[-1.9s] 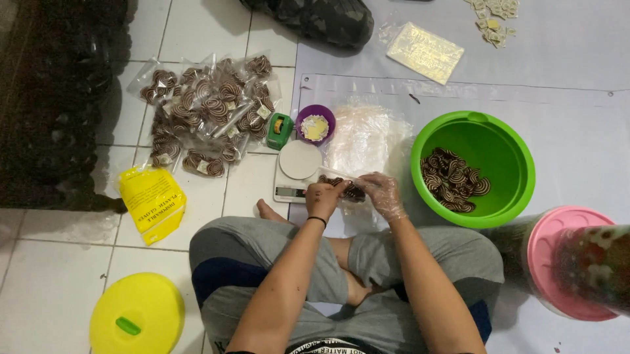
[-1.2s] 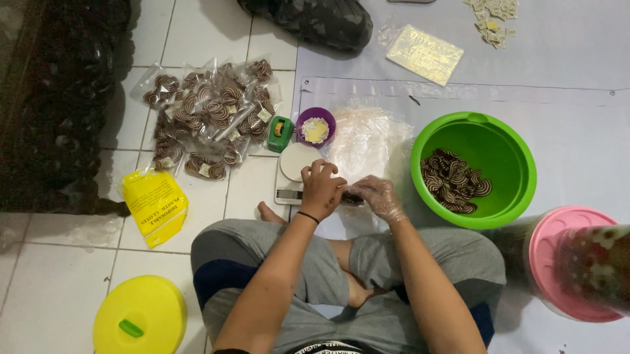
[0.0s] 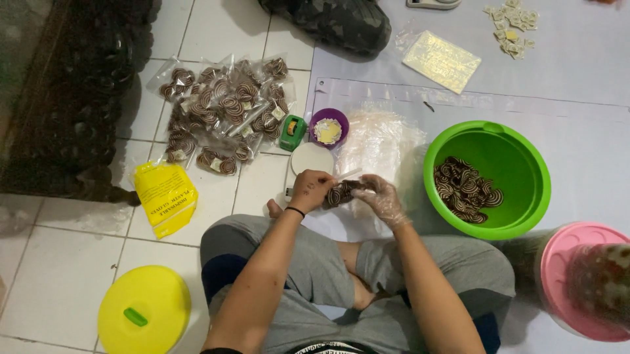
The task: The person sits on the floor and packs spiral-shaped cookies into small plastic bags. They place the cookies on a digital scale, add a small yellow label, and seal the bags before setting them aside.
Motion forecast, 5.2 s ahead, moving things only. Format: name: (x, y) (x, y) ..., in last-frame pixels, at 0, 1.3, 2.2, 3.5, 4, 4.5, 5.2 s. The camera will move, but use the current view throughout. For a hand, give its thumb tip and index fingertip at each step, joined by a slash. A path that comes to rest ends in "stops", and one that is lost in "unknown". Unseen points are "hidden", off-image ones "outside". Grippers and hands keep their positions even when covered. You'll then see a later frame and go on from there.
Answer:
clear bag of spiral cookies: (342, 191) (249, 164) (272, 168) (366, 201) stops
left hand: (335, 181)/(336, 182) (219, 171)/(210, 163) (257, 171)/(240, 166) (342, 204)/(352, 165) (346, 184)/(354, 182) (347, 187)/(360, 183) (353, 188)/(357, 176)
right hand: (350, 194)/(360, 177) (270, 152)/(278, 148) (313, 182)/(320, 164) (383, 193)/(382, 186) (381, 203)/(386, 170) (388, 195)/(382, 186) (384, 193)/(385, 183)

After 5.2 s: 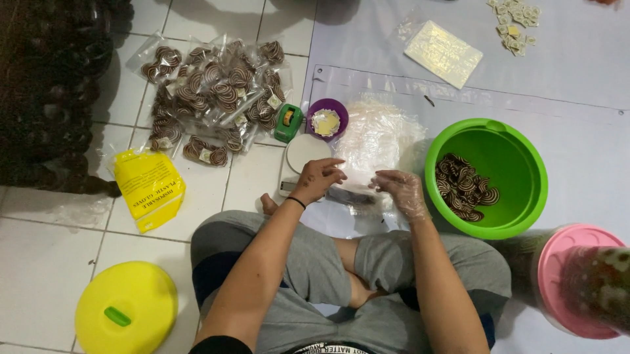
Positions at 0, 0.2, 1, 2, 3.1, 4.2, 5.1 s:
left hand: (341, 175)/(346, 163) (338, 176)/(346, 170) (340, 174)/(348, 171) (339, 175)/(345, 171) (336, 179)/(344, 176) (338, 183)/(347, 177) (345, 183)/(345, 182)
right hand: (373, 180)/(374, 171) (380, 181)/(375, 173) (376, 180)/(374, 173) (378, 185)/(371, 178) (373, 187)/(371, 178) (370, 183)/(371, 176) (374, 181)/(378, 183)

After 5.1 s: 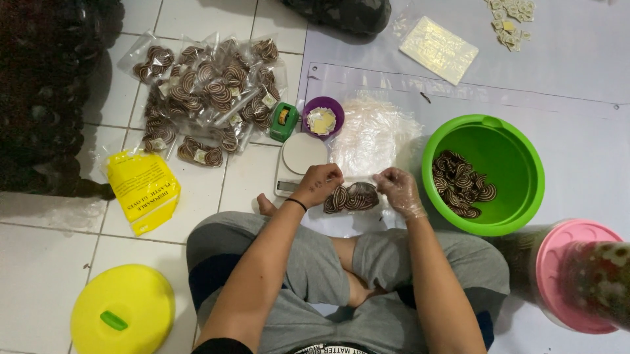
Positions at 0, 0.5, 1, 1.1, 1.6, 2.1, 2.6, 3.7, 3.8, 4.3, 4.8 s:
clear bag of spiral cookies: (351, 195) (345, 194) (342, 182) (346, 177) (343, 177) (340, 175) (342, 175) (347, 180) (350, 182) stops
left hand: (342, 179)/(342, 179) (343, 186)/(344, 184) (322, 164)/(323, 164) (313, 163)/(313, 161) (278, 125)/(278, 125) (277, 124)/(277, 127) (265, 143)/(264, 144) (338, 167)/(340, 170) (345, 170)/(345, 174) (346, 169)/(346, 174) (347, 170)/(345, 187)
right hand: (371, 176)/(375, 179) (355, 189)/(355, 180) (356, 171)/(358, 169) (359, 169)/(361, 165) (357, 168)/(360, 165) (355, 166)/(356, 164) (358, 167)/(359, 166) (350, 174)/(354, 171) stops

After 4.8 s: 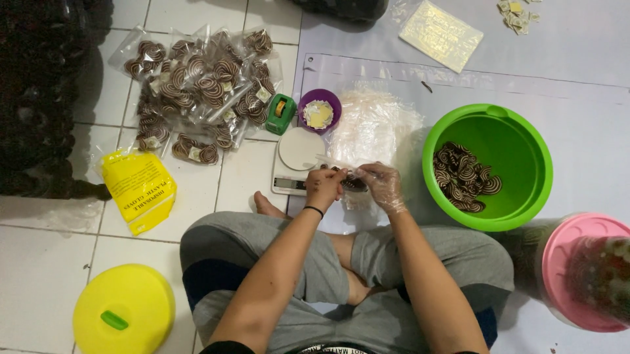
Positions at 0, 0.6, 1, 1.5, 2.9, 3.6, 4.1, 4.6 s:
clear bag of spiral cookies: (352, 181) (353, 183) (353, 185) (346, 188) (226, 164) (205, 164) (208, 173) (208, 173)
left hand: (347, 169)/(345, 186) (344, 171)/(341, 174) (342, 175)/(345, 171) (343, 181)/(345, 183) (218, 150)/(222, 150) (183, 191)/(173, 187) (211, 135)/(202, 128) (317, 170)/(318, 171)
right hand: (353, 171)/(357, 168) (353, 172)/(356, 170) (352, 177)/(354, 173) (345, 188)/(348, 178) (237, 157)/(234, 149) (213, 159)/(225, 145) (295, 168)/(298, 145) (353, 180)/(354, 171)

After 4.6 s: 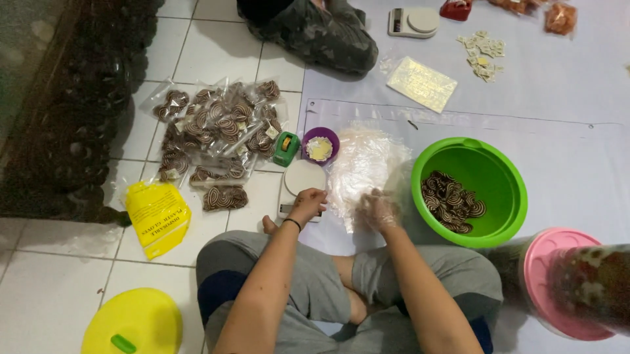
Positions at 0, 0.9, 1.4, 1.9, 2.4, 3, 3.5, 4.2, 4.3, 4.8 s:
empty clear plastic bag: (356, 197) (365, 218) (362, 216) (362, 221) (365, 222) (377, 201) (369, 194) (357, 204) (361, 201) (355, 207)
left hand: (326, 193)/(326, 195) (352, 194)/(346, 197) (369, 194)/(359, 198) (365, 199)/(365, 201) (364, 201)/(364, 205) (346, 205)/(356, 210) (330, 185)/(338, 183) (332, 199)/(342, 201) (334, 189)/(320, 175) (352, 191)/(356, 197)
right hand: (358, 205)/(359, 197) (363, 204)/(366, 206) (366, 196)/(369, 199) (369, 195)/(370, 197) (361, 203)/(362, 202) (419, 174)/(420, 176) (391, 179)/(391, 177) (376, 185)/(373, 185) (383, 182)/(380, 182) (348, 209)/(355, 202)

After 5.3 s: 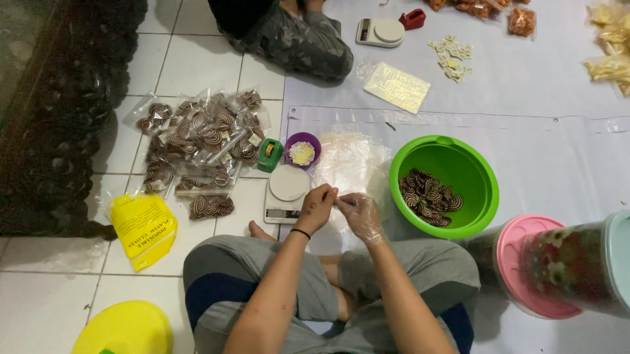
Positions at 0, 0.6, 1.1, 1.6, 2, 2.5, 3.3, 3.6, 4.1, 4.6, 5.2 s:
empty clear plastic bag: (339, 206) (337, 196) (331, 201) (342, 203) (345, 205) (346, 206) (348, 216) (348, 217) (351, 209) (350, 211) (349, 204)
left hand: (335, 189)/(335, 201) (315, 187)/(315, 191) (317, 190)/(317, 175) (309, 186)/(283, 169) (341, 189)/(347, 196) (342, 192)/(349, 192) (348, 199)/(349, 196) (350, 202)/(348, 202) (344, 192)/(336, 200) (340, 197)/(341, 185) (326, 190)/(311, 171)
right hand: (334, 201)/(338, 198) (370, 190)/(360, 185) (343, 199)/(329, 197) (353, 196)/(360, 201) (344, 203)/(347, 200) (349, 203)/(354, 206) (350, 198)/(353, 196) (345, 201)/(348, 197) (357, 193)/(361, 188) (357, 199)/(358, 198) (368, 198)/(375, 203)

